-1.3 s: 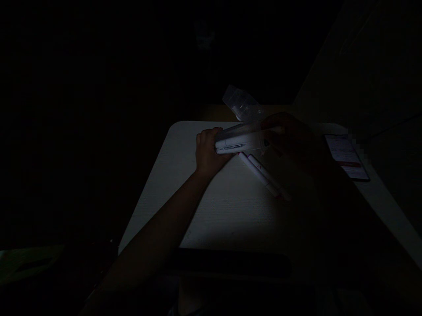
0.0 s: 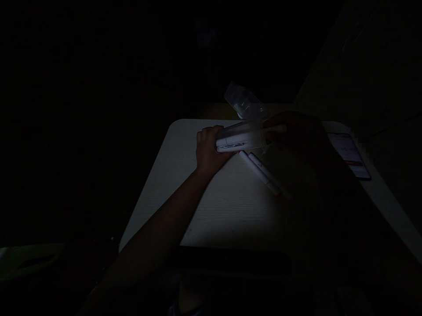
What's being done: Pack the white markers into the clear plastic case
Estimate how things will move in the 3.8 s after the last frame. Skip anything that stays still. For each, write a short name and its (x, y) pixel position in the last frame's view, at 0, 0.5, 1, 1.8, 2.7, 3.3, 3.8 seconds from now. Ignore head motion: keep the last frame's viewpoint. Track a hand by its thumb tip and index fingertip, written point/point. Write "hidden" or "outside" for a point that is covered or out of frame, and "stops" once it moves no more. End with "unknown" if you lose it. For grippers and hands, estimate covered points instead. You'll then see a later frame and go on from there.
white marker: (260, 132) (258, 132) (255, 133) (244, 135) stops
right hand: (262, 133)/(260, 128) (264, 132)/(259, 127) (264, 132)/(258, 130) (265, 133)/(256, 139) (266, 135)/(255, 136) (267, 132)/(256, 131) (266, 131)/(255, 131)

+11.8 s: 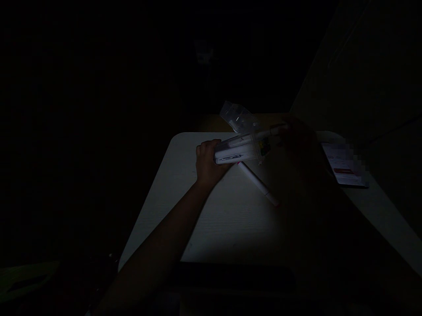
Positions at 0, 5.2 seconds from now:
white marker: (258, 183) (272, 130)
right hand: (279, 127)/(276, 117) (278, 129)/(286, 113)

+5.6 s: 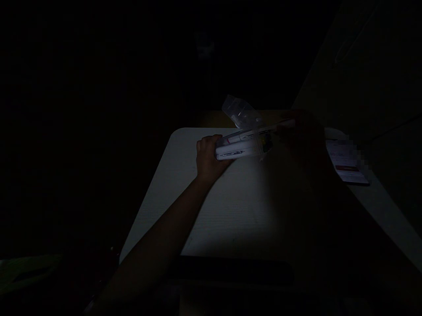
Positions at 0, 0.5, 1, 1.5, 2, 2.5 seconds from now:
white marker: (260, 132) (253, 135) (246, 137) (243, 138) (243, 137) hidden
right hand: (276, 128)/(277, 117) (275, 127)/(271, 118) (269, 131)/(263, 120) (268, 132)/(260, 121) (268, 130)/(259, 121) (273, 147)/(282, 135)

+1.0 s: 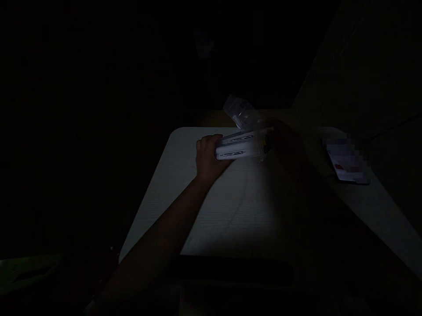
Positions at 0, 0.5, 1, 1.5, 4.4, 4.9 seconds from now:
right hand: (268, 130)/(263, 119) (268, 132)/(259, 120) (268, 129)/(259, 120) (273, 147)/(282, 134) unknown

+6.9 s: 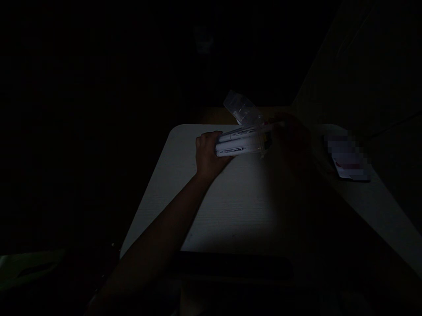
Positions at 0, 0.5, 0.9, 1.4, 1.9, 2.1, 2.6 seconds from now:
white marker: (252, 131) (247, 132) (243, 133) stops
right hand: (274, 123)/(270, 117) (272, 124)/(266, 118) (269, 126)/(262, 120) stops

